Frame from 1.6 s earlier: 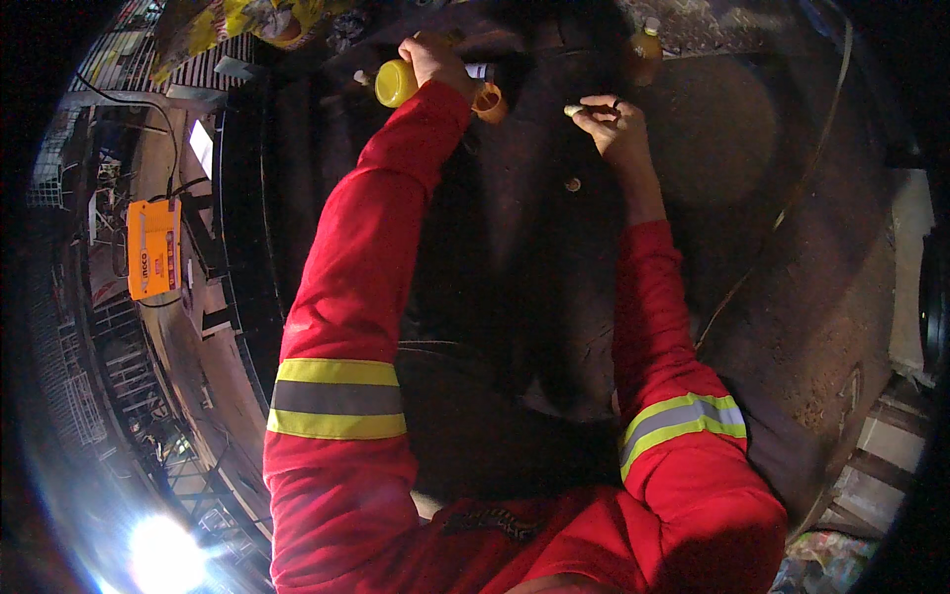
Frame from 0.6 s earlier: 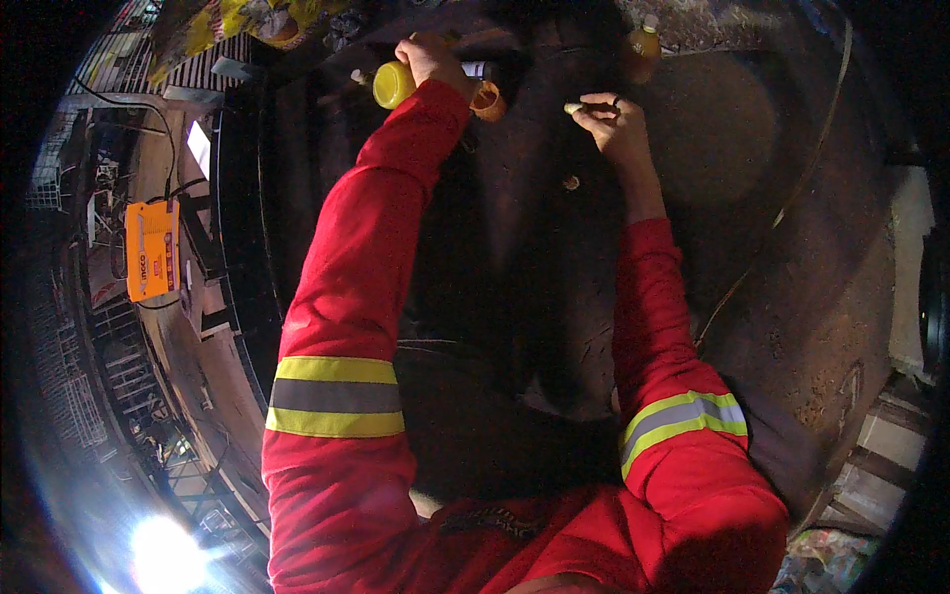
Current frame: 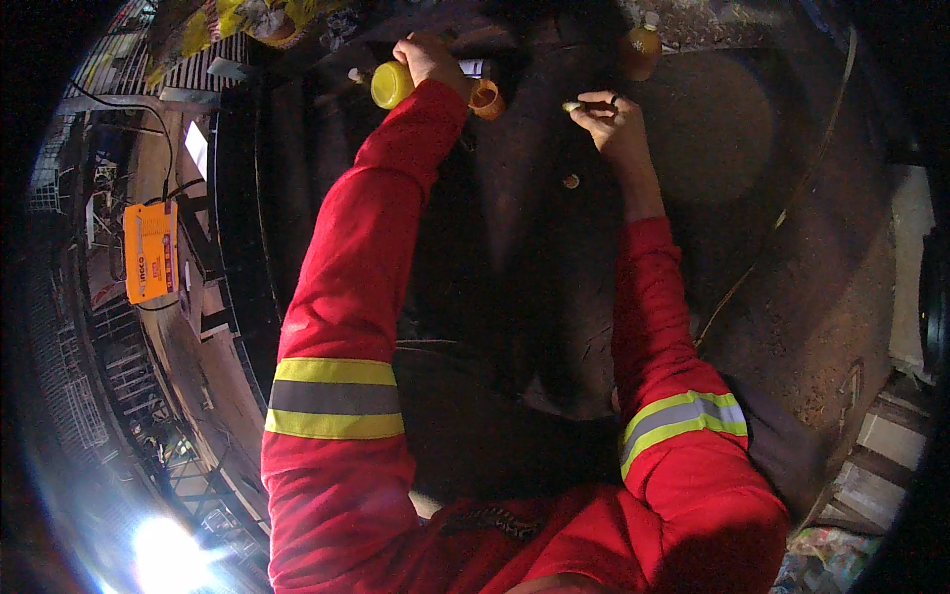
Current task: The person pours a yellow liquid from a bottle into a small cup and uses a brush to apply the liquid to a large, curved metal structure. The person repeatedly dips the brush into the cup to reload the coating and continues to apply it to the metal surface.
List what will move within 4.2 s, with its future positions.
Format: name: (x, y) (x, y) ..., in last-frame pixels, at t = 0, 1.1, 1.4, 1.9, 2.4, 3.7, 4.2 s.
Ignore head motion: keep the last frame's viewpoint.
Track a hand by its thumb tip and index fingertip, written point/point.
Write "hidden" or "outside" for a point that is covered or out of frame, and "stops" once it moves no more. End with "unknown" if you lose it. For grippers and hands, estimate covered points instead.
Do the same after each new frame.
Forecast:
left hand: (453, 81)/(429, 58) (441, 80)/(424, 58) (448, 80)/(426, 58) (440, 75)/(426, 44) (447, 70)/(431, 36) (442, 76)/(423, 43) (449, 74)/(419, 41)

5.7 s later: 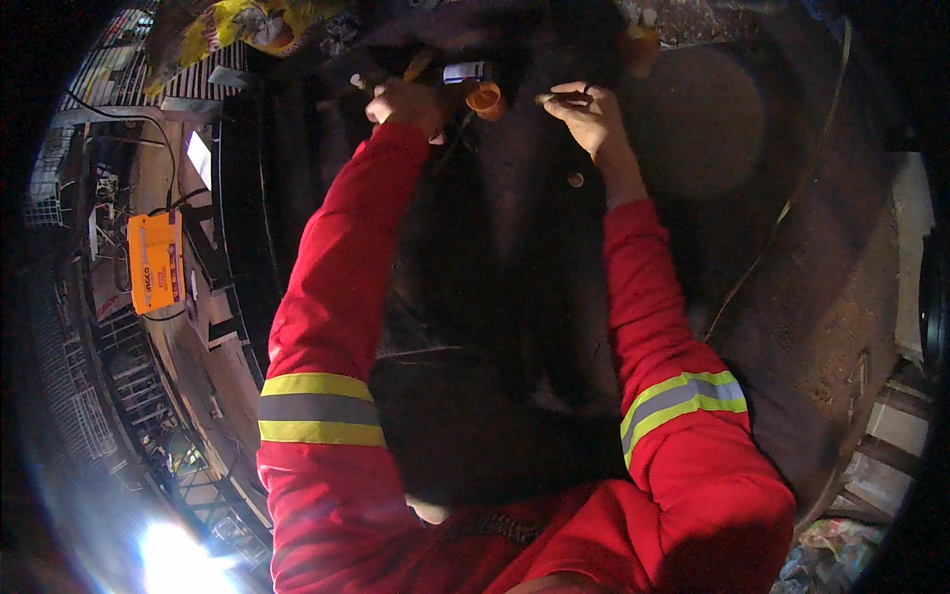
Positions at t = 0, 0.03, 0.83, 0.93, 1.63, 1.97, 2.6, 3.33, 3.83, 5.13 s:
plastic bottle of yellow liquid: (426, 107) (423, 109) (423, 119) (425, 120) (436, 118) (413, 96) (329, 1) outside outside outside
small white bottle cap: (542, 99) (540, 98) (496, 79) (494, 79) (497, 67) (489, 59) (512, 55) (490, 17) outside hidden
yellow-handled paintbrush: (416, 70) (411, 70) (390, 86) (391, 88) (400, 98) (375, 77) outside outside outside outside
left hand: (438, 117)/(412, 100) (439, 122)/(411, 103) (436, 143)/(391, 114) (439, 145)/(392, 116) (456, 145)/(410, 127) (445, 115)/(402, 101) (375, 25)/(338, 7) (373, 3)/outside (477, 34)/outside (498, 17)/outside
right hand: (545, 103)/(548, 91) (543, 102)/(547, 90) (497, 85)/(511, 81) (495, 84)/(508, 82) (503, 78)/(518, 79) (504, 73)/(518, 72) (530, 68)/(537, 71) (535, 41)/(544, 43) outside (469, 68)/(501, 14)

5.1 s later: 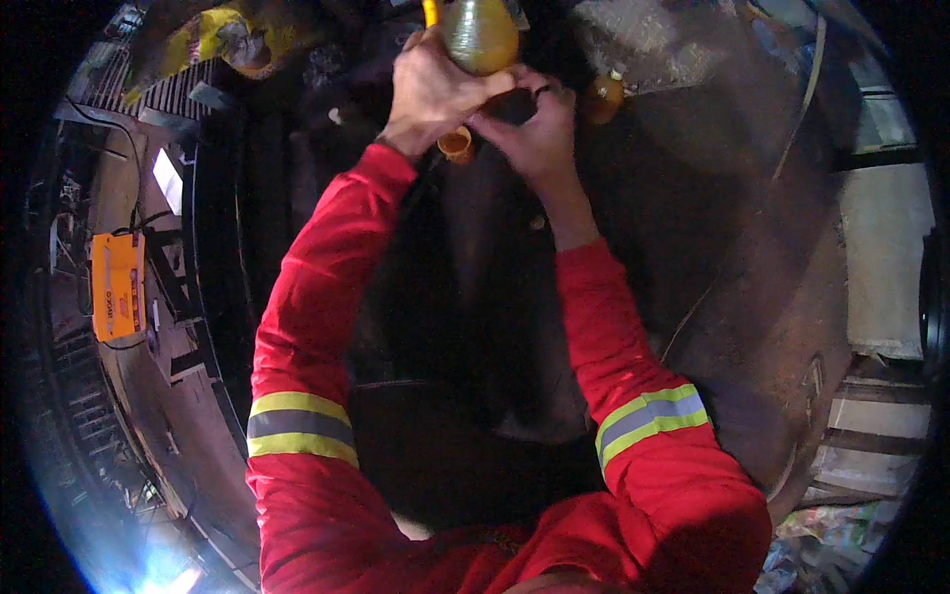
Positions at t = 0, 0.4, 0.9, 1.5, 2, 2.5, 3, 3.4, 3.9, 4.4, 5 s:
plastic bottle of yellow liquid: (482, 39) (525, 70) (550, 113) (548, 115) (548, 115) (548, 115) (548, 115) hidden hidden hidden hidden
small white bottle cap: hidden (531, 24) (551, 79) (550, 87) (550, 87) (550, 87) (550, 87) hidden hidden hidden hidden
small orange cup: (456, 144) (456, 144) (456, 144) (456, 144) (456, 144) (454, 143) (457, 144) (463, 147) (438, 131) hidden hidden
yellow-handled paintbrush: (430, 12) (479, 36) (367, 42) (410, 69) (386, 62) (372, 73) (371, 75) (390, 78) (221, 173) outside outside
left hand: (507, 72)/(471, 37) (548, 106)/(497, 64) (413, 98)/(403, 79) (403, 135)/(416, 118) (388, 128)/(400, 108) (373, 135)/(386, 119) (374, 139)/(385, 123) (397, 142)/(405, 116) (280, 243)/(258, 215) outside outside
right hand: (472, 119)/(508, 69) (517, 111)/(546, 89) (526, 139)/(559, 122) (444, 190)/(448, 180) (475, 182)/(495, 162) (449, 170)/(472, 147) (455, 168)/(471, 150) (460, 171)/(476, 153) (454, 156)/(498, 118) unknown

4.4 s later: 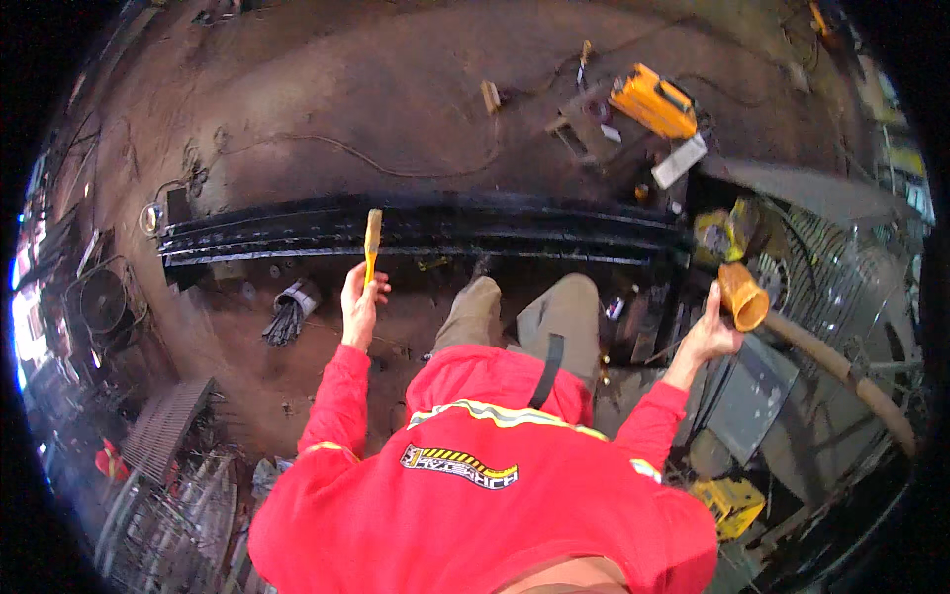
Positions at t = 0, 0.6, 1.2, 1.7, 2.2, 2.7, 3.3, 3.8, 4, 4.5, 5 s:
small orange cup: (742, 297) outside hidden hidden hidden hidden hidden (203, 20) (255, 96) (332, 321) (464, 305)
yellow-handled paintbrush: (371, 248) (314, 252) (296, 351) (305, 326) (245, 265) (334, 209) (538, 205) (550, 108) (429, 138) (432, 295) (515, 261)
left hand: (375, 281)/(369, 261) (346, 268)/(327, 265) (325, 346)/(312, 353) (318, 315)/(312, 325) (264, 251)/(258, 262) (352, 177)/(349, 197) (552, 162)/(553, 185) (739, 129)/(732, 149) (587, 100)/(500, 137) (484, 299)/(465, 313) (536, 257)/(529, 268)
right hand: (720, 283)/(736, 289) (503, 23)/(521, 0) outside (149, 63)/(147, 46) (118, 71)/(112, 65) (122, 70)/(103, 86) (197, 69)/(158, 125) (338, 115)/(292, 163) (385, 143)/(354, 202) (422, 230)/(416, 278) (472, 227)/(467, 262)

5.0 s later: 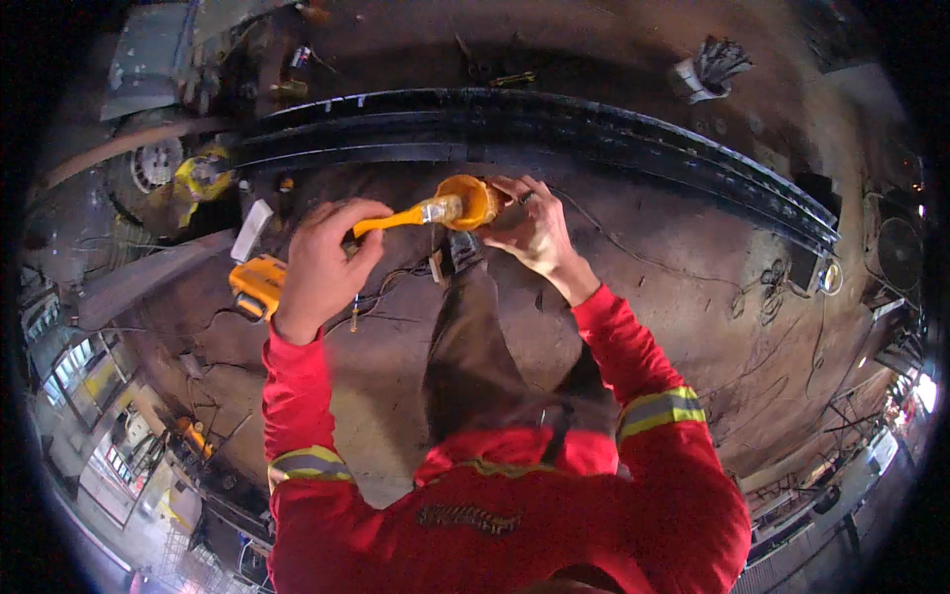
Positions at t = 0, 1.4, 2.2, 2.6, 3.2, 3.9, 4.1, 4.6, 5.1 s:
small orange cup: (468, 202) (450, 175) (457, 168) (459, 160) (488, 157) (498, 151) (488, 148) (476, 163) (516, 130)
yellow-handled paintbrush: (407, 217) (415, 194) (412, 184) (417, 167) (420, 152) (450, 156) (444, 152) (389, 160) (339, 121)
left hand: (375, 231)/(383, 210) (404, 208)/(401, 200) (397, 202)/(393, 193) (400, 194)/(398, 183) (411, 179)/(407, 166) (429, 179)/(429, 167) (422, 171)/(421, 159) (376, 186)/(369, 176) (334, 145)/(331, 133)
right hand: (484, 229)/(489, 179) (455, 193)/(463, 167) (461, 185)/(473, 165) (463, 177)/(476, 161) (484, 174)/(501, 158) (493, 170)/(512, 149) (484, 169)/(501, 149) (470, 186)/(482, 159) (503, 149)/(518, 130)

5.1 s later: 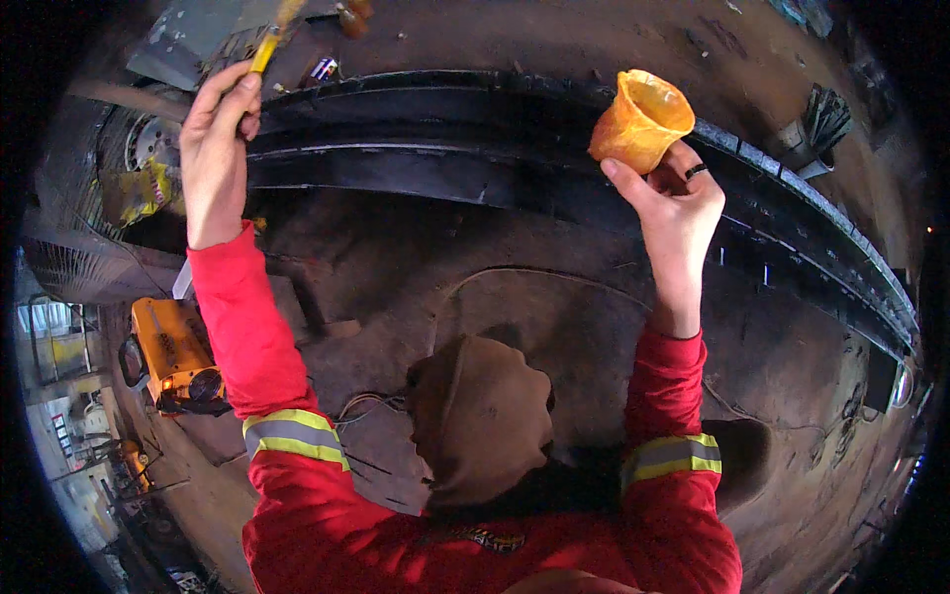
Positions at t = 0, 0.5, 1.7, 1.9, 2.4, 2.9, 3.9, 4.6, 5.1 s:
small orange cup: (641, 122) (671, 74) outside outside outside outside outside outside outside
yellow-handled paintbrush: (273, 37) (299, 145) (327, 127) (328, 128) (326, 145) (300, 138) (306, 135) (314, 137) (299, 137)
left hand: (245, 80)/(255, 65) (293, 177)/(289, 173) (352, 145)/(335, 145) (356, 151)/(334, 149) (341, 162)/(328, 168) (314, 154)/(305, 158) (321, 141)/(312, 152) (328, 145)/(320, 153) (312, 148)/(302, 156)
right hand: (610, 162)/(642, 129) (635, 118)/(663, 85) outside outside outside outside outside outside outside

